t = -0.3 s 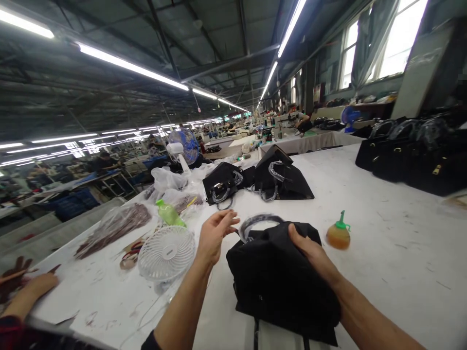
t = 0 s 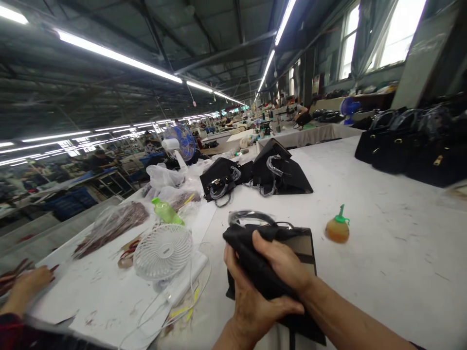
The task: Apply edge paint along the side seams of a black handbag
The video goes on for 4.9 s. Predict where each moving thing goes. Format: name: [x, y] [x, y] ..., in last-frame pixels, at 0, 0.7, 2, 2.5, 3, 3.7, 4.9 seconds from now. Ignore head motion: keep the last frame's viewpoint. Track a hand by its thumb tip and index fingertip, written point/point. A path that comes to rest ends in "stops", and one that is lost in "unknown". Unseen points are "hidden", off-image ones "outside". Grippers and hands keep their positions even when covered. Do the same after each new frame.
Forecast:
black handbag with gold clasp: [276, 272] [256, 278] hidden [265, 273] [275, 281] [275, 277] [274, 286]
amber squeeze bottle with green nozzle: [337, 229] [337, 229] [337, 229] [337, 229] [337, 229] [337, 229] [378, 272]
left hand: [297, 312]/[232, 250] [234, 246]/[232, 240] unknown
right hand: [254, 227]/[239, 244] [244, 246]/[247, 267] unknown

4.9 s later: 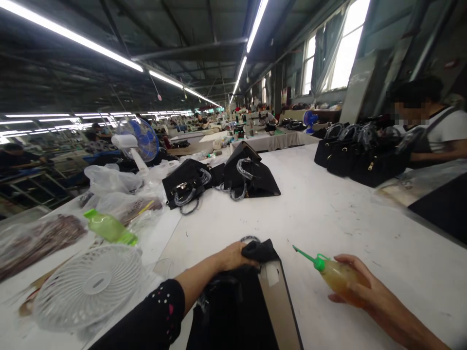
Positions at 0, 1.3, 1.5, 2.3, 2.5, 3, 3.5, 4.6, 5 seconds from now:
black handbag with gold clasp: [242, 306] [246, 331] [246, 331] [246, 328] [246, 329] [247, 329] [248, 330] [246, 337] [247, 338]
amber squeeze bottle with green nozzle: [337, 276] [311, 252] [312, 251] [313, 252] [318, 256] [320, 263] [319, 262] [328, 279] [326, 276]
right hand: [347, 277]/[338, 261] [307, 252]/[310, 252] [306, 252]/[309, 252] [309, 250]/[312, 251] [313, 256]/[316, 257] [316, 263]/[318, 263] [316, 264]/[316, 262] [328, 286]/[327, 285] [327, 283]/[326, 280]

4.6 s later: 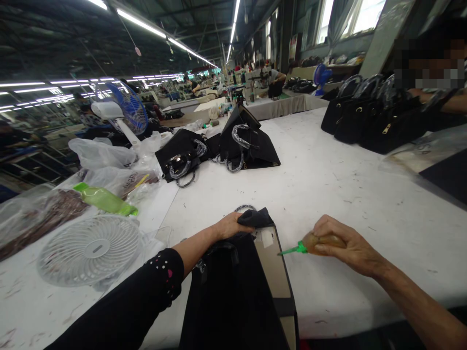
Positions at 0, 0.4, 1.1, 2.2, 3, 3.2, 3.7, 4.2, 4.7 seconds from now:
black handbag with gold clasp: [239, 287] [240, 288] [241, 288] [242, 291] [241, 293] [240, 293] [240, 292] [242, 295] [242, 296]
amber squeeze bottle with green nozzle: [320, 243] [318, 240] [322, 240] [329, 258] [331, 263] [332, 268] [336, 271] [341, 289] [341, 286]
right hand: [318, 248]/[317, 247] [318, 245]/[317, 242] [318, 244]/[317, 241] [322, 259]/[323, 257] [331, 273]/[331, 271] [335, 282]/[335, 280] [338, 289]/[339, 290] [344, 306]/[346, 307] [337, 294]/[344, 298]

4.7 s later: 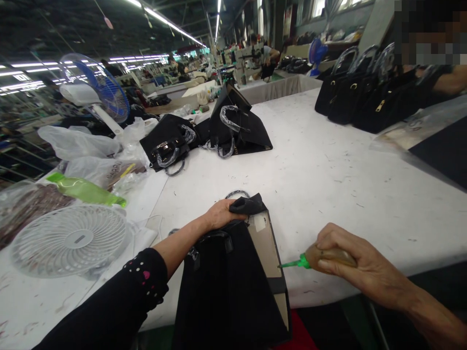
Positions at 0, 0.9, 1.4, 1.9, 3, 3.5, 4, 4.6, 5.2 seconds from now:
black handbag with gold clasp: [233, 275] [234, 278] [223, 241] [233, 211] stops
amber squeeze bottle with green nozzle: [326, 258] [330, 271] [318, 239] [311, 216] [314, 213] [313, 213] [311, 218] [313, 222] [314, 230]
left hand: [247, 219]/[249, 210] [247, 225]/[246, 218] [230, 197]/[231, 193] [238, 196]/[251, 188] [248, 182]/[258, 176] [248, 180]/[260, 174] [247, 181]/[260, 174] [245, 182]/[258, 175] [246, 186]/[257, 177]
right hand: [322, 266]/[328, 269] [320, 266]/[328, 267] [315, 244]/[309, 241] [305, 218]/[302, 215] [306, 211]/[309, 212] [307, 213]/[306, 213] [307, 219]/[310, 220] [309, 220]/[309, 220] [308, 228]/[309, 228]

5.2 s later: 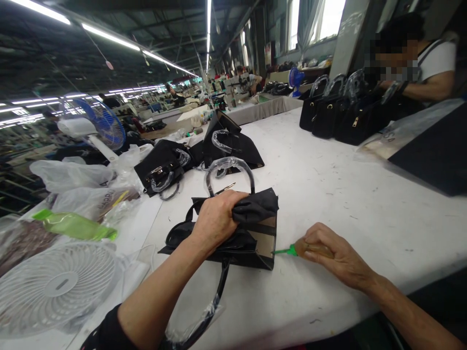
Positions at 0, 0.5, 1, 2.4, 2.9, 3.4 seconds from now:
black handbag with gold clasp: [226, 234] [226, 235] [222, 244] [230, 274] [236, 257] [225, 275]
amber squeeze bottle with green nozzle: [311, 250] [312, 250] [311, 246] [312, 276] [312, 269] [312, 262]
left hand: [239, 209]/[250, 199] [236, 213]/[249, 201] [231, 223]/[246, 209] [220, 280]/[234, 268] [240, 293]/[242, 273] [216, 282]/[230, 273]
right hand: [305, 247]/[306, 248] [305, 249]/[308, 250] [306, 248]/[308, 249] [308, 274]/[311, 277] unknown

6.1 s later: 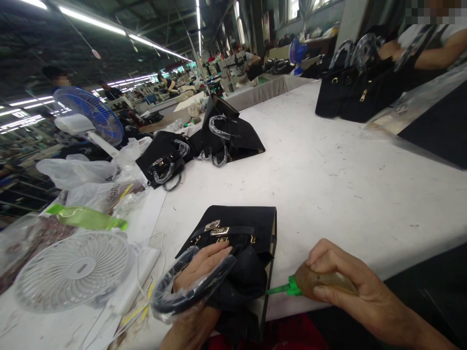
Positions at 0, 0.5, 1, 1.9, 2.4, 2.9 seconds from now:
amber squeeze bottle with green nozzle: [320, 282] [322, 285] [322, 283] [325, 289] [329, 329] [334, 328]
right hand: [314, 274]/[319, 280] [319, 287]/[318, 291] [321, 291]/[320, 294] [330, 311]/[322, 307] [333, 332]/[324, 329] [335, 336]/[327, 334]

